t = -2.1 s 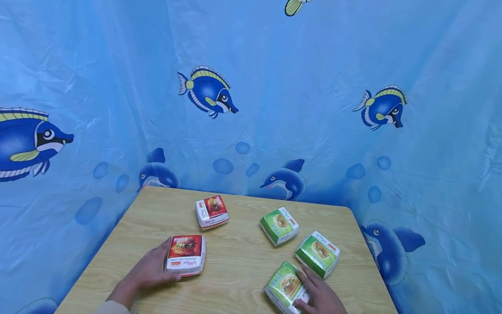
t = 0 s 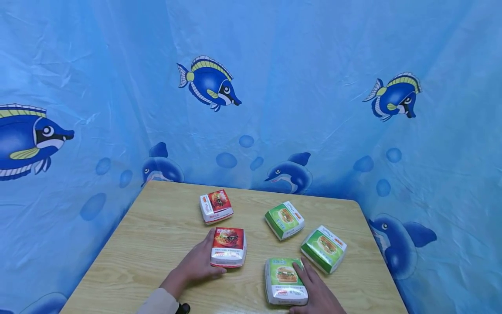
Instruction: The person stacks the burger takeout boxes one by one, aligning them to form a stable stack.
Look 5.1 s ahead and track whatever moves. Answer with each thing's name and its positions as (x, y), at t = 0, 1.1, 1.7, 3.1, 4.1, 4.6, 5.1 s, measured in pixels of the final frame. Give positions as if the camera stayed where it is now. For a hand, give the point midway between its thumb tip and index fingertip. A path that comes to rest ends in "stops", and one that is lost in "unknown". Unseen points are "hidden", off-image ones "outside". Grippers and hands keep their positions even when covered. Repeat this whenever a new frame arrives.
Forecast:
red and white burger box: (228, 247) (233, 248) (232, 248) (237, 248) (237, 249) (243, 256) (247, 254)
green and white burger box: (286, 281) (280, 284) (283, 275) (269, 242) (255, 238) (250, 237) (251, 232)
left hand: (224, 249) (229, 248) (229, 249) (236, 249) (240, 247) (240, 244) (242, 241)
right hand: (295, 284) (289, 287) (292, 276) (279, 245) (265, 241) (262, 239) (265, 235)

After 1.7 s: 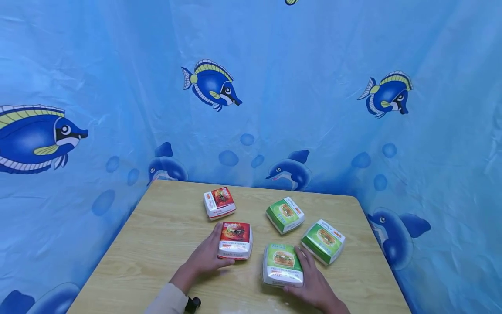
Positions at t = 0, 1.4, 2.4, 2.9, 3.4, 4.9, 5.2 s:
red and white burger box: (235, 241) (239, 241) (239, 242) (245, 248) (249, 246) stops
green and white burger box: (283, 265) (270, 234) (257, 231) (252, 230) (253, 225) stops
left hand: (232, 242) (239, 241) (242, 240) (242, 237) (245, 234) stops
right hand: (292, 266) (279, 237) (267, 233) (263, 231) (266, 228) (268, 229) (270, 231)

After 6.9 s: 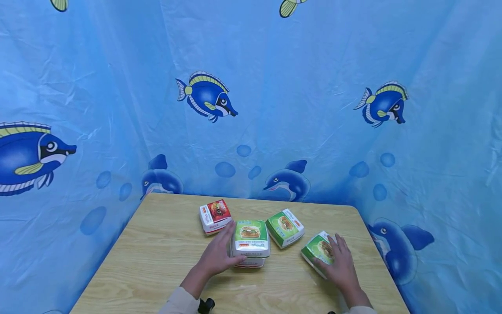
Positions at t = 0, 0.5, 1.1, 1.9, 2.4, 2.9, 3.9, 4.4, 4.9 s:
green and white burger box: (323, 254) (323, 254) (317, 254) (316, 252) (313, 244) (308, 233) (290, 225) (281, 226) (272, 227)
right hand: (326, 247) (330, 249) (326, 256) (326, 254) (324, 245) (321, 235) (301, 227) unknown

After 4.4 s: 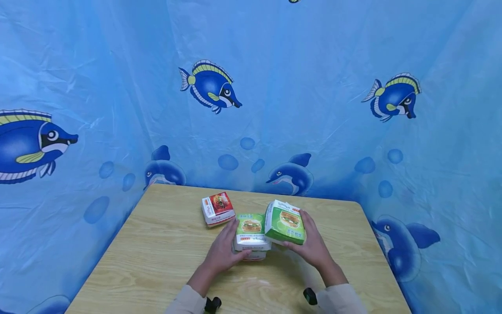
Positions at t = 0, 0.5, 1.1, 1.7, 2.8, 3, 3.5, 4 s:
green and white burger box: (283, 221) (274, 221) (263, 221) (258, 221) stops

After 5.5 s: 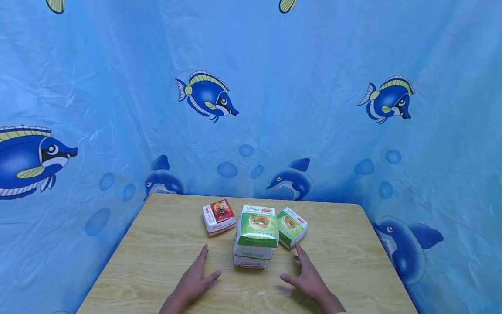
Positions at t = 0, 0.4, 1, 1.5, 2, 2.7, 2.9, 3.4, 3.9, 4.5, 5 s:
green and white burger box: (291, 228) (291, 228) (291, 228) (291, 228) (291, 228) (290, 227) (290, 227) (292, 229) (296, 230) (302, 225) (308, 213)
left hand: (216, 258) (207, 265) (204, 268) (213, 255) (235, 237) (245, 234) stops
right hand: (292, 257) (296, 264) (298, 266) (305, 239) (298, 229) (294, 228) (295, 228) (299, 229) (306, 230) (317, 224) (324, 214)

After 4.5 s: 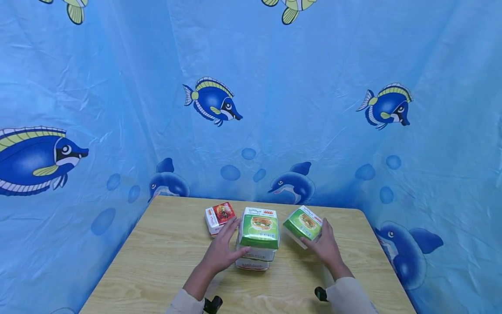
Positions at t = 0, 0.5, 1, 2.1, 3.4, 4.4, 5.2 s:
green and white burger box: (304, 226) (309, 214) (309, 201) (290, 201) (262, 213) hidden (258, 214)
right hand: (318, 227) (325, 217) (325, 205) (307, 204) (278, 212) unknown

